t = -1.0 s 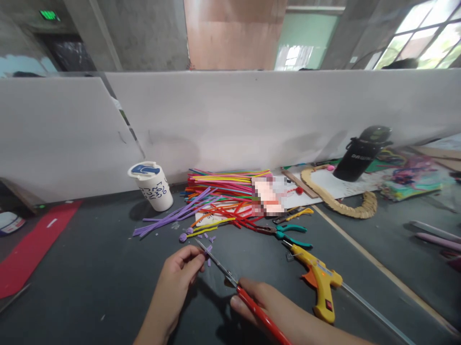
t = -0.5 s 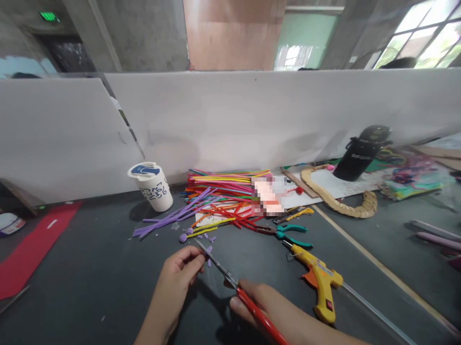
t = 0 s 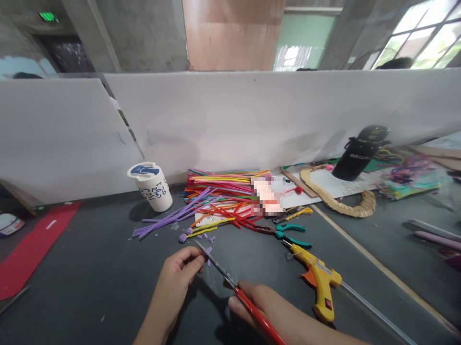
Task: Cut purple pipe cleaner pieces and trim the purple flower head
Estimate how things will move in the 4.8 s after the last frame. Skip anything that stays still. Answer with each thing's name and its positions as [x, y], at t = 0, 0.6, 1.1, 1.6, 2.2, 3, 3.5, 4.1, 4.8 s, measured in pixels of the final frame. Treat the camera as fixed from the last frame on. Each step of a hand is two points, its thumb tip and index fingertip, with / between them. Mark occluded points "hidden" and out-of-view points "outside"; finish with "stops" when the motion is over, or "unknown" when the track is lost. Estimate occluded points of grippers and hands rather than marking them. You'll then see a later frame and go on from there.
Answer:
red-handled scissors: [241, 294] [241, 295] [240, 293] [248, 286] [244, 293] [242, 296] [242, 297] [245, 289] [247, 278]
right hand: [231, 304]/[241, 314] [231, 307]/[242, 319] [225, 297]/[243, 318] [235, 291]/[248, 303] [233, 304]/[244, 314] [234, 310]/[242, 318] [232, 304]/[242, 320] [230, 290]/[248, 308] [237, 282]/[247, 289]

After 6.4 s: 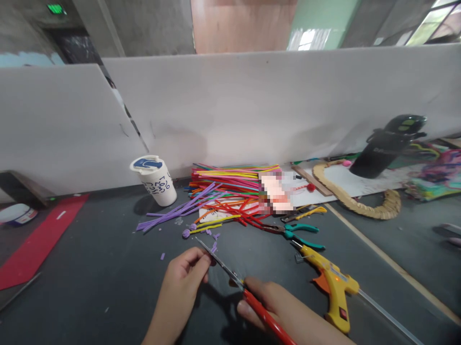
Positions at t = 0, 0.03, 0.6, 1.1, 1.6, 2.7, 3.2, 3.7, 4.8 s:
red-handled scissors: [248, 295] [248, 295] [246, 295] [249, 298] [255, 288] [250, 297] [248, 295] [247, 295] [251, 296]
purple pipe cleaner: [210, 253] [210, 253] [211, 255] [216, 263] [209, 251] [209, 252] [212, 253] [211, 256] [206, 252]
left hand: [210, 253]/[209, 273] [210, 254]/[209, 273] [212, 255]/[214, 270] [218, 261]/[220, 273] [212, 253]/[216, 262] [210, 253]/[207, 275] [213, 255]/[209, 277] [214, 255]/[210, 277] [208, 255]/[213, 271]
right hand: [237, 308]/[249, 315] [238, 308]/[250, 315] [237, 309]/[252, 321] [236, 304]/[255, 324] [242, 293]/[257, 309] [241, 310]/[255, 321] [239, 306]/[251, 314] [237, 302]/[248, 321] [243, 308]/[256, 319]

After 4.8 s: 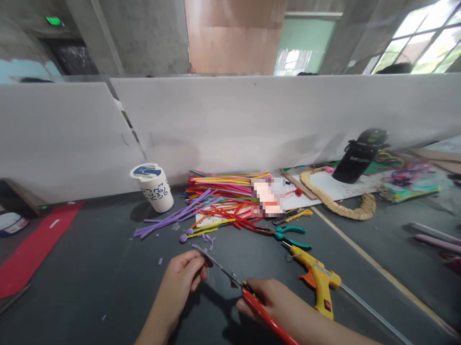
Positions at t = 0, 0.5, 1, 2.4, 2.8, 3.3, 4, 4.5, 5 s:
purple pipe cleaner: [204, 253] [205, 251] [206, 252] [211, 257] [213, 262] [215, 264] [206, 253] stops
left hand: [206, 255]/[210, 270] [205, 251]/[207, 263] [205, 252]/[204, 266] [212, 259]/[214, 273] [214, 264]/[217, 275] [217, 266]/[220, 278] [210, 255]/[212, 266] stops
right hand: [239, 305]/[251, 315] [238, 302]/[250, 313] [237, 311]/[253, 317] [237, 310]/[252, 322] [232, 304]/[251, 324] [235, 307]/[256, 326] [241, 303]/[252, 314] stops

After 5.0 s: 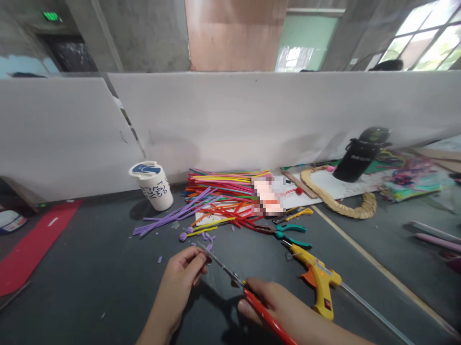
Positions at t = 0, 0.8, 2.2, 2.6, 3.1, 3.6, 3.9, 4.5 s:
red-handled scissors: [247, 293] [246, 295] [245, 296] [245, 296] [256, 273] [248, 292] [248, 294] [246, 295]
purple pipe cleaner: [206, 251] [209, 252] [210, 256] [213, 259] [192, 246] [204, 249] [207, 251] [208, 254]
left hand: [208, 251]/[209, 264] [210, 253]/[209, 271] [212, 258]/[213, 271] [215, 262]/[217, 272] [193, 245]/[198, 253] [207, 250]/[210, 261] [209, 252]/[211, 267] [208, 254]/[209, 273]
right hand: [239, 307]/[252, 314] [238, 308]/[252, 319] [234, 307]/[249, 324] [234, 304]/[251, 325] [242, 270]/[258, 294] [239, 305]/[250, 316] stops

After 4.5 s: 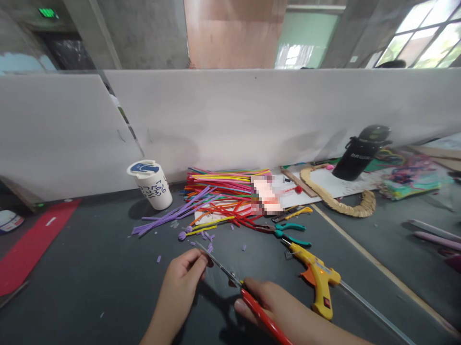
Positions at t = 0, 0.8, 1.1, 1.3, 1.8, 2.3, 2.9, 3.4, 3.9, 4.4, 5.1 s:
left hand: [207, 253]/[208, 272] [214, 258]/[214, 274] [216, 258]/[217, 274] [212, 254]/[216, 270] [209, 253]/[214, 268] [208, 252]/[210, 268] [204, 252]/[208, 267] [205, 253]/[206, 270] [209, 256]/[212, 271] [211, 256]/[214, 271] [208, 252]/[213, 264]
right hand: [237, 306]/[248, 315] [237, 306]/[247, 322] [238, 307]/[247, 323] [239, 300]/[248, 315] [241, 303]/[251, 312] [241, 306]/[252, 315] [239, 304]/[256, 312] [237, 311]/[250, 318] [236, 313]/[253, 322] [234, 307]/[251, 326] [238, 301]/[250, 314]

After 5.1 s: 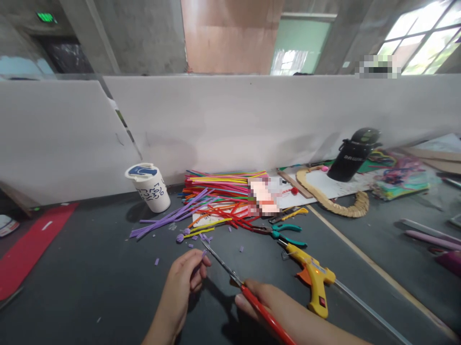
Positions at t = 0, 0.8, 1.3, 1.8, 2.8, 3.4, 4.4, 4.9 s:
left hand: [206, 253]/[211, 265] [205, 253]/[206, 269] [203, 252]/[205, 268] [202, 254]/[202, 269] [210, 258]/[211, 271] [204, 252]/[209, 261] [208, 251]/[209, 265] [204, 254]/[206, 267]
right hand: [236, 302]/[247, 315] [238, 311]/[252, 318] [236, 316]/[254, 321] [236, 319]/[250, 319] unknown

